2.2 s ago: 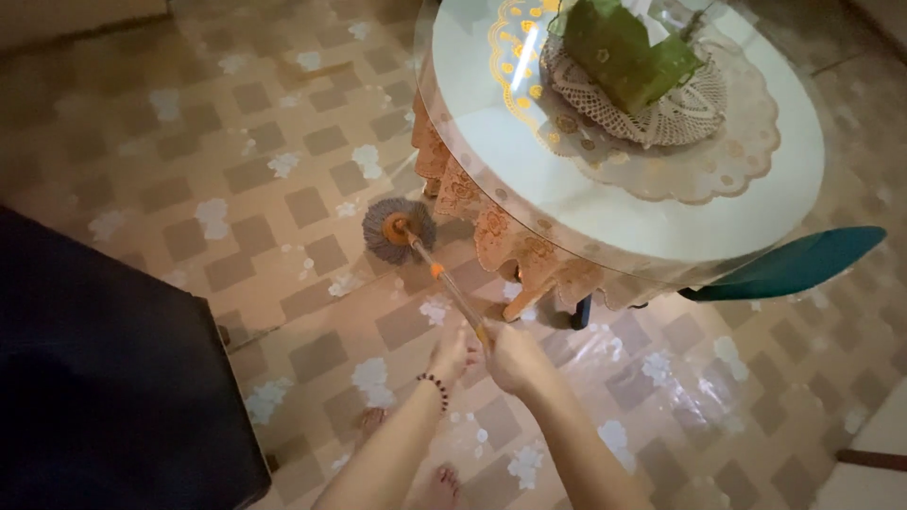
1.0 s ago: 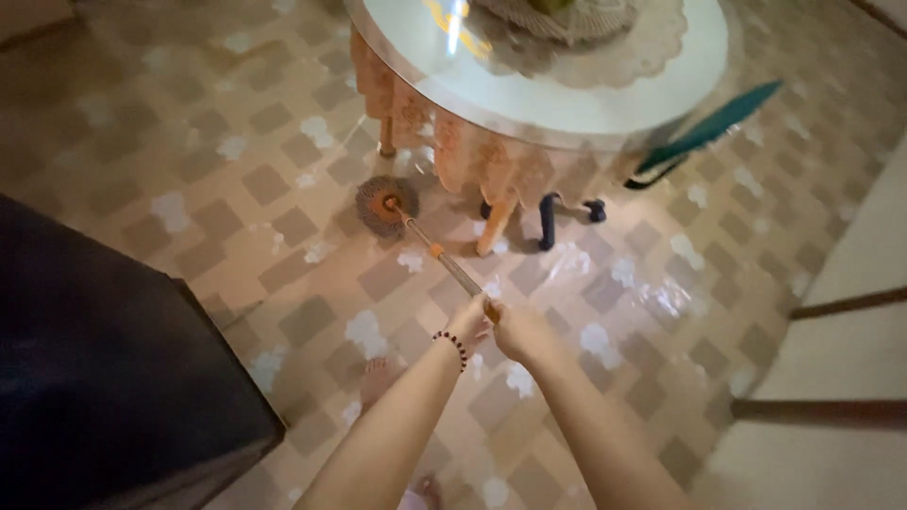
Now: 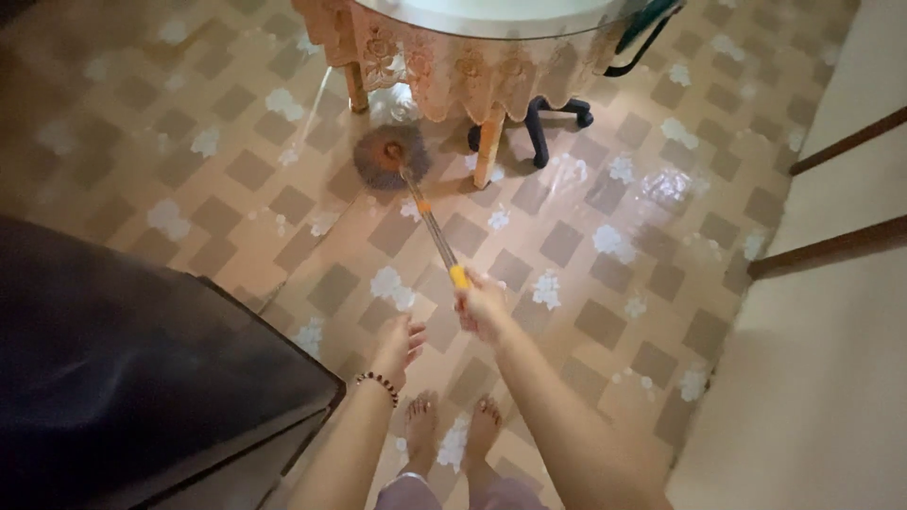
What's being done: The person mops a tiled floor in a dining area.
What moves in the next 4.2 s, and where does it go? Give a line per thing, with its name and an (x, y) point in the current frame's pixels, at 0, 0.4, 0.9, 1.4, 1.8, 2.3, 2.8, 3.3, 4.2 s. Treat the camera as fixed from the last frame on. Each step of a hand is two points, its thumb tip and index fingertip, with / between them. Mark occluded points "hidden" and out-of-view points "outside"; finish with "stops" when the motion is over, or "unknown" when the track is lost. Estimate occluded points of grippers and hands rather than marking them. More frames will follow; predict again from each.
spin mop with grey head and orange grip: (424, 207) (433, 214) (435, 109) (471, 212) (472, 264) (425, 200) (413, 167) (380, 188) (338, 204)
left hand: (406, 315)/(413, 317) (427, 307)/(436, 311) (398, 303)/(405, 307) (491, 312)/(482, 288) (550, 323)/(547, 305) (493, 253)/(491, 240) (499, 208)/(493, 199) (453, 231)/(449, 220) (425, 233)/(420, 225)
right hand: (454, 293)/(458, 268) (458, 309)/(463, 289) (457, 167)/(452, 162) (556, 316)/(543, 275) (585, 356)/(574, 317) (514, 279)/(504, 244) (518, 216)/(498, 193) (476, 245)/(456, 226) (448, 249)/(437, 226)

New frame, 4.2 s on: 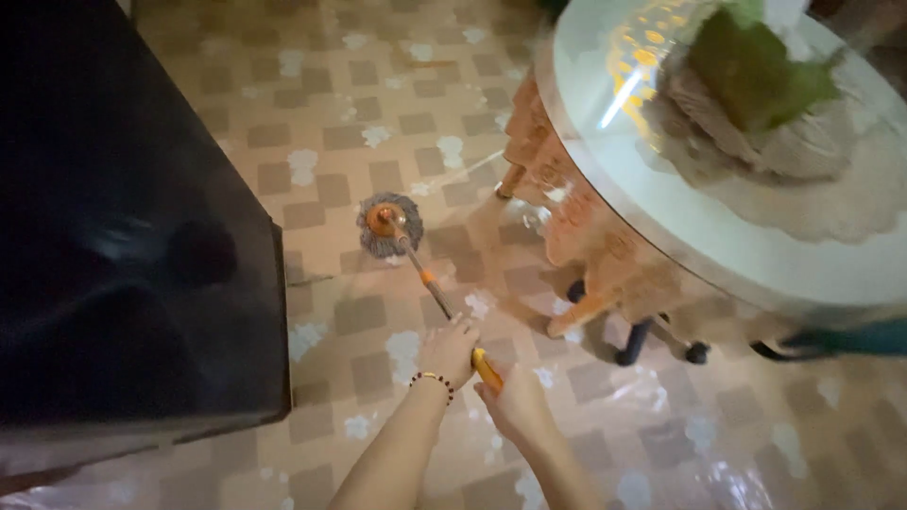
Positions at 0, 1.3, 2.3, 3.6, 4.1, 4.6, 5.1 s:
spin mop with grey head and orange grip: (427, 278) (474, 407) (531, 304) (491, 289) (554, 306) (489, 289) (508, 284)
left hand: (474, 350)/(476, 341) (574, 498)/(568, 486) (640, 363)/(630, 362) (540, 317)/(523, 304) (642, 324)/(616, 316) (555, 315)/(539, 304) (569, 303)/(550, 289)
right hand: (479, 387)/(487, 359) outside (688, 408)/(678, 370) (629, 322)/(606, 297) (733, 330)/(698, 306) (633, 316)/(606, 295) (639, 299)/(619, 282)

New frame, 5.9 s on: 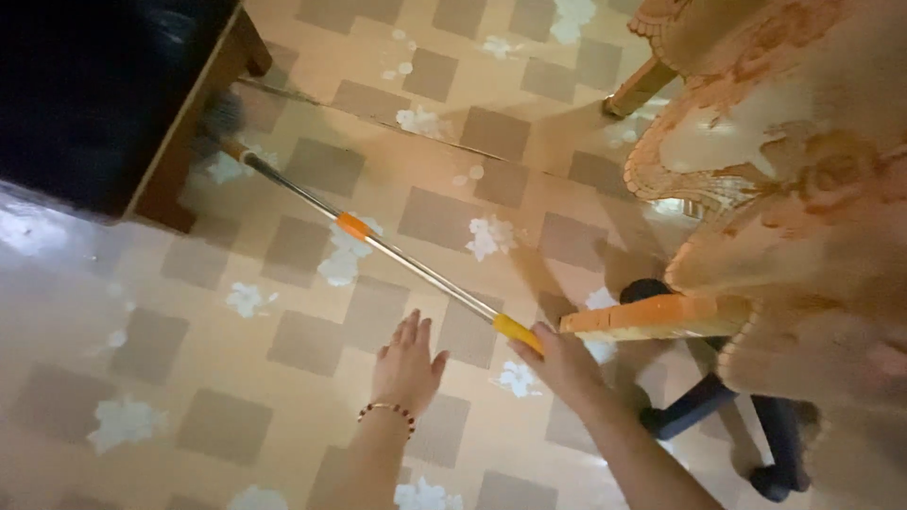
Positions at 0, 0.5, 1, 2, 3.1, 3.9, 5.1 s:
spin mop with grey head and orange grip: (353, 227) (313, 182) (302, 192) (348, 234) (373, 486) outside (199, 278)
left hand: (444, 356)/(426, 321) (406, 337)/(393, 314) (400, 349)/(388, 323) (523, 403)/(502, 310) outside outside (16, 486)/(106, 429)
right hand: (514, 345)/(536, 344) (443, 289)/(447, 282) (428, 296)/(429, 286) (646, 465)/(651, 417) unknown

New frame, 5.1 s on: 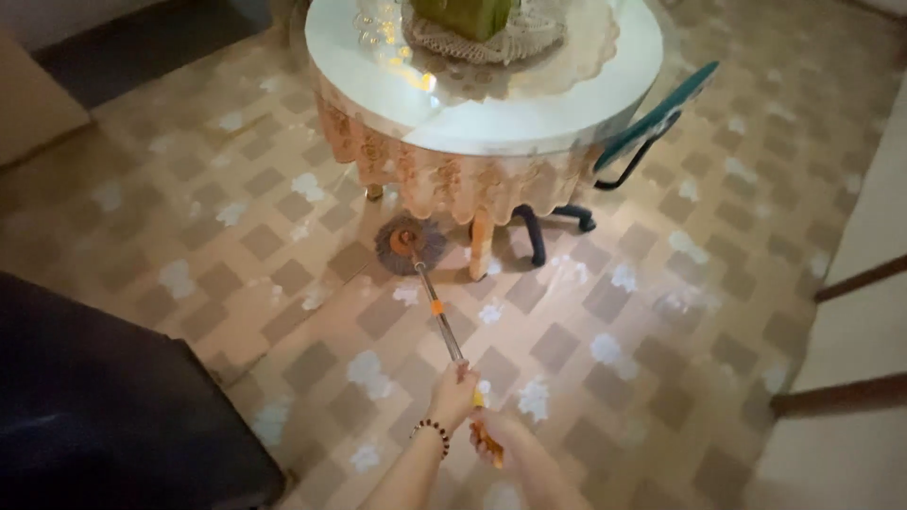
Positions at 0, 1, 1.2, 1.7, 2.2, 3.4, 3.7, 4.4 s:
spin mop with grey head and orange grip: (437, 306) (411, 311) (415, 292) (429, 243) (421, 246) (396, 292) (431, 227) (409, 267)
left hand: (473, 368)/(465, 364) (382, 404)/(376, 393) (380, 402)/(375, 394) (381, 395)/(375, 388) (380, 402)/(375, 394) (348, 434)/(343, 429) (357, 426)/(352, 419) (378, 400)/(377, 393)
right hand: (469, 411)/(475, 425) (401, 434)/(410, 429) (413, 395)/(425, 379) (446, 302)/(450, 295) (429, 311)/(435, 297) (381, 385)/(396, 370) (442, 277)/(443, 284) (411, 347)/(417, 338)

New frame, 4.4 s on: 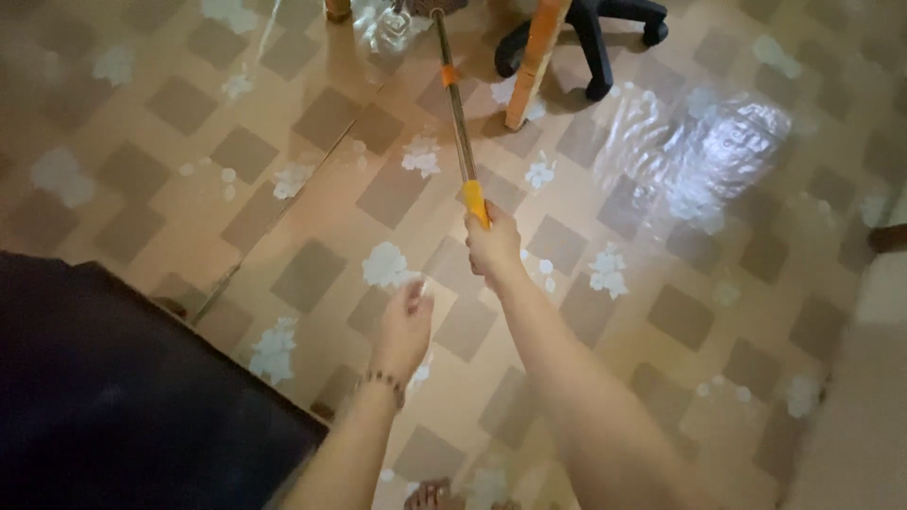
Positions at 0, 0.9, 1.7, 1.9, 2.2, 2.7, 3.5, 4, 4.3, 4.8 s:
spin mop with grey head and orange grip: (449, 75) (491, 145) (466, 276) (532, 358) outside (903, 480) outside outside (805, 451) outside
left hand: (428, 295)/(420, 285) (466, 225)/(475, 227) (526, 482)/(532, 392) outside/(633, 465) outside outside/(880, 507) outside (783, 491)/(770, 486) (877, 455)/(870, 449) (851, 476)/(825, 476)
right hand: (466, 214)/(469, 200) (491, 151)/(504, 159) outside/(548, 461) outside outside outside outside outside unknown

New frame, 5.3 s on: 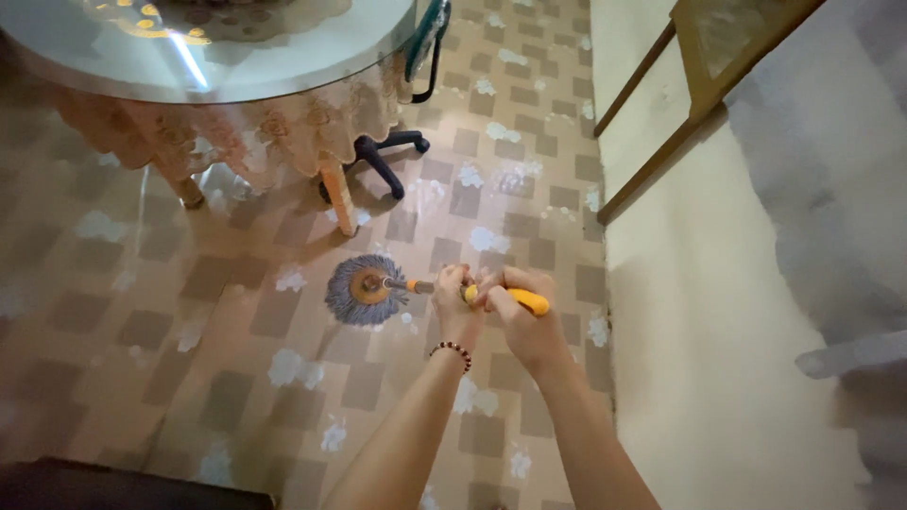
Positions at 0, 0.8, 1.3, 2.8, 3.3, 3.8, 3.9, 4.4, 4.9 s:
spin mop with grey head and orange grip: (412, 285) (460, 261) (513, 359) (592, 478) (593, 305) (590, 229) (590, 222) (592, 173) (630, 237)
left hand: (473, 274)/(470, 276) (507, 305)/(496, 294) (583, 340)/(569, 352) outside (596, 364)/(600, 375) (555, 267)/(544, 271) (556, 264)/(548, 269) (527, 257)/(527, 266) (558, 299)/(553, 308)
right hand: (496, 294)/(483, 301) (514, 311)/(507, 313) (635, 372)/(619, 385) outside (604, 380)/(601, 362) (610, 308)/(607, 299) (608, 305)/(609, 299) (596, 225)/(600, 230) (641, 308)/(639, 312)

